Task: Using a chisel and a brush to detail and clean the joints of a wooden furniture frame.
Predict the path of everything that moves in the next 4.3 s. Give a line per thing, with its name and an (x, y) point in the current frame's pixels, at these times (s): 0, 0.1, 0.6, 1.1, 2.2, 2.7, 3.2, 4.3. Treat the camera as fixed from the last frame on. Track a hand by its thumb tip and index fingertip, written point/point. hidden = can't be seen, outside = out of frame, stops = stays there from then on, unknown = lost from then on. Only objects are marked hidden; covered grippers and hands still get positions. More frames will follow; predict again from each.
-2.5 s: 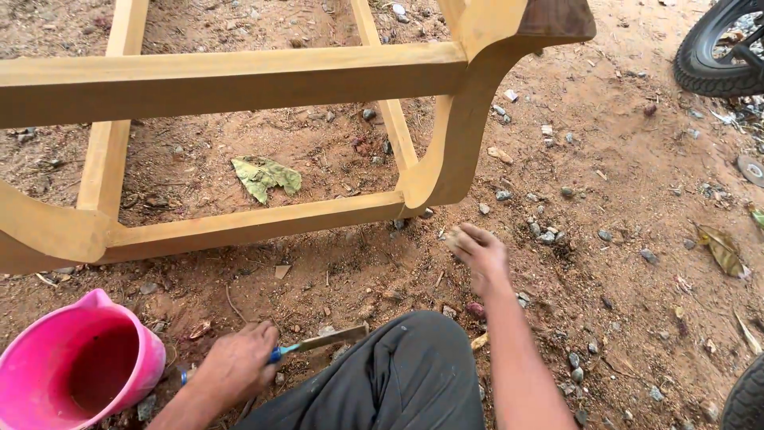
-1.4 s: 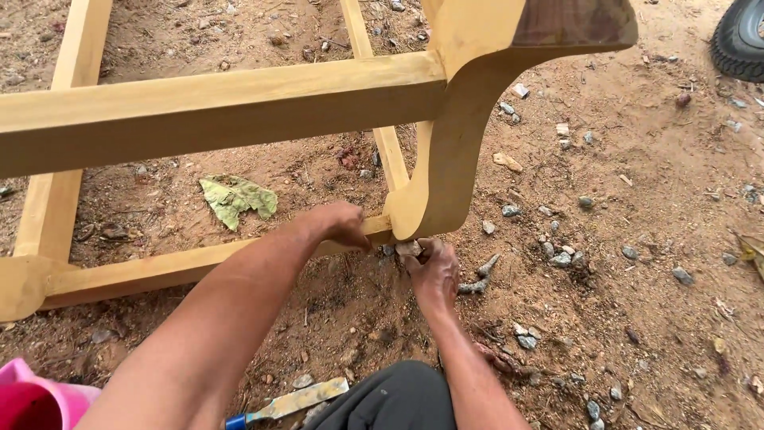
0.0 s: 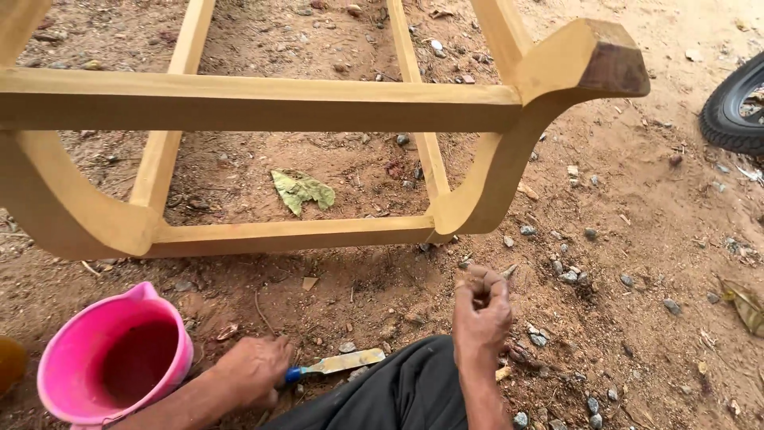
chisel with blue-banded wooden handle: (316, 369) (315, 369) (332, 261) (336, 245) (350, 248) (354, 242) (368, 234) (349, 224)
left hand: (266, 392)/(288, 340) (266, 395)/(283, 344) (309, 303)/(301, 293) (302, 274)/(279, 274) (313, 282)/(310, 250) (323, 258)/(303, 257) (340, 246)/(317, 239) (322, 238)/(295, 228)
right hand: (463, 279)/(471, 273) (447, 292)/(451, 287) (363, 229)/(352, 232) (372, 231)/(373, 235) (387, 228)/(373, 232) (388, 229)/(374, 236) (406, 226)/(392, 230) (374, 223)/(364, 228)

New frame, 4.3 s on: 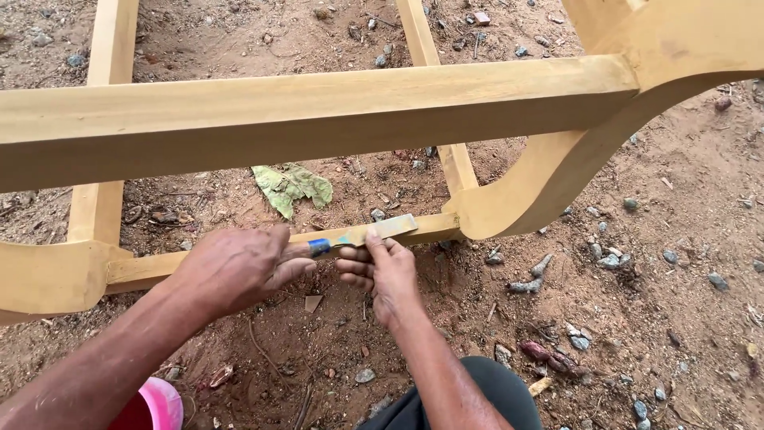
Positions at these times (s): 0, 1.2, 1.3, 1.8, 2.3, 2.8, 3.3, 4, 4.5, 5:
chisel with blue-banded wooden handle: (341, 240) (352, 231) (355, 232) (364, 226) (360, 229) (358, 233) (359, 228) (362, 231) (280, 254) (351, 231)
left hand: (307, 271)/(272, 254) (318, 253)/(289, 242) (318, 255)/(289, 242) (331, 246)/(298, 238) (323, 254)/(293, 241) (322, 253)/(291, 237) (329, 249)/(294, 245) (327, 253)/(294, 247) (245, 280)/(207, 270) (319, 252)/(287, 247)
right hand: (374, 235)/(361, 240) (389, 228)/(371, 231) (390, 227)/(372, 232) (402, 223)/(380, 227) (397, 227)/(376, 230) (392, 228)/(370, 235) (392, 231)/(373, 238) (389, 232)/(370, 243) (322, 247)/(305, 261) (390, 231)/(370, 237)

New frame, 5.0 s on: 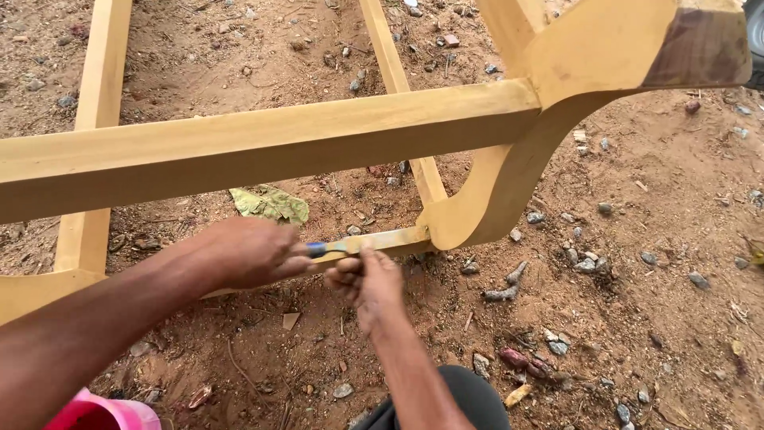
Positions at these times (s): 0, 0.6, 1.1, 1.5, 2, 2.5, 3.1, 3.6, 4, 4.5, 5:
chisel with blue-banded wooden handle: (337, 246) (345, 246) (350, 239) (294, 259) (323, 252) (345, 247) (355, 245) (345, 245) (301, 261) (310, 261) (340, 256)
left hand: (306, 267)/(277, 263) (316, 268)/(284, 266) (324, 261)/(294, 253) (264, 284)/(236, 273) (295, 276)/(266, 275) (317, 271)/(289, 264) (329, 266)/(302, 257) (319, 264)/(286, 267) (274, 286)/(244, 280) (283, 284)/(256, 283) (313, 281)/(286, 280)
right hand: (374, 245)/(355, 252) (379, 243)/(363, 250) (383, 240)/(368, 247) (330, 252)/(315, 264) (360, 248)/(347, 258) (376, 246)/(361, 254) (386, 246)/(371, 252) (379, 247)/(363, 256) (334, 258)/(325, 267) (348, 257)/(336, 268) (374, 253)/(362, 262)

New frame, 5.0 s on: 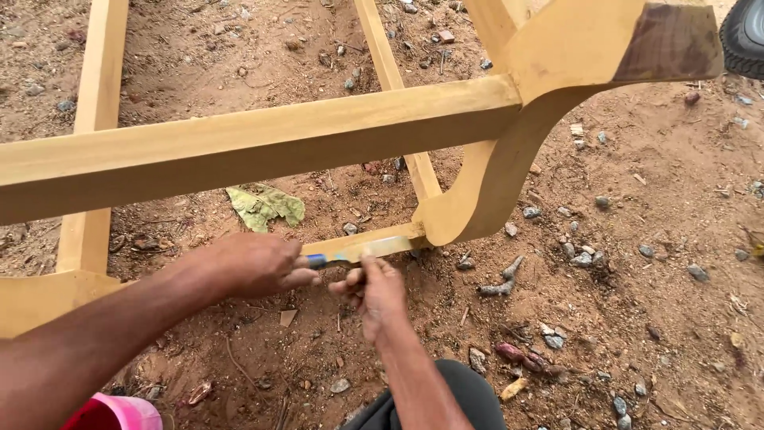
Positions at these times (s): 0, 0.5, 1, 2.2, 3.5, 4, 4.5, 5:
chisel with blue-banded wooden handle: (338, 256) (352, 250) (349, 244) (343, 244) (339, 242) (346, 242) (348, 238) (345, 247)
left hand: (310, 281)/(284, 279) (325, 274)/(297, 267) (323, 262)/(294, 266) (319, 268)/(291, 270) (315, 266)/(289, 260) (325, 262)/(296, 262) (327, 260)/(288, 267) (320, 272)/(286, 274)
right hand: (372, 253)/(359, 261) (380, 247)/(369, 255) (381, 243)/(367, 248) (374, 240)/(359, 249) (373, 239)/(357, 249) (377, 239)/(360, 247) (381, 237)/(363, 245) (374, 246)/(360, 256)

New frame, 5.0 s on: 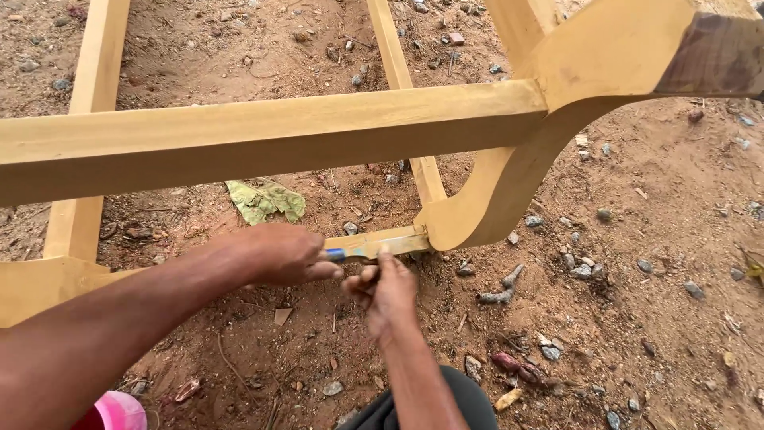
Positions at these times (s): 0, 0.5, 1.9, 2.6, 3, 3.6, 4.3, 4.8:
chisel with blue-banded wooden handle: (355, 251) (328, 259) (357, 257) (325, 269) (360, 259) (357, 258) (332, 270) (341, 267)
left hand: (328, 275)/(293, 275) (303, 283)/(270, 282) (336, 282)/(299, 285) (312, 295)/(280, 292) (343, 285)/(305, 286) (344, 289)/(305, 291) (321, 297)/(286, 302) (323, 296)/(286, 302)
right hand: (384, 251)/(369, 260) (358, 255)/(342, 268) (391, 255)/(376, 265) (363, 258)/(346, 272) (393, 251)/(377, 264) (391, 251)/(376, 262) (370, 262)/(354, 275) (378, 263)/(361, 273)

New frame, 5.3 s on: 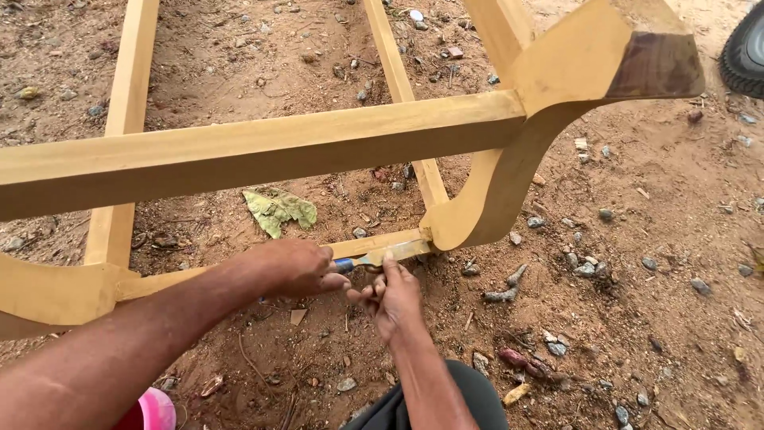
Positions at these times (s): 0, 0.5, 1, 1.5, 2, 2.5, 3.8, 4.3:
chisel with blue-banded wooden handle: (362, 260) (371, 257) (375, 252) (359, 244) (342, 252) (366, 243) (246, 381) (264, 352)
left hand: (343, 285)/(312, 292) (351, 281)/(317, 279) (348, 274)/(319, 269) (336, 260)/(305, 256) (319, 274)/(287, 268) (344, 265)/(311, 269) outside (263, 398)/(240, 408)
right hand: (394, 260)/(379, 267) (400, 254)/(384, 265) (402, 250)/(386, 258) (388, 245)/(372, 256) (374, 248)/(361, 258) (398, 244)/(382, 251) (384, 249)/(416, 215) (394, 287)/(439, 250)

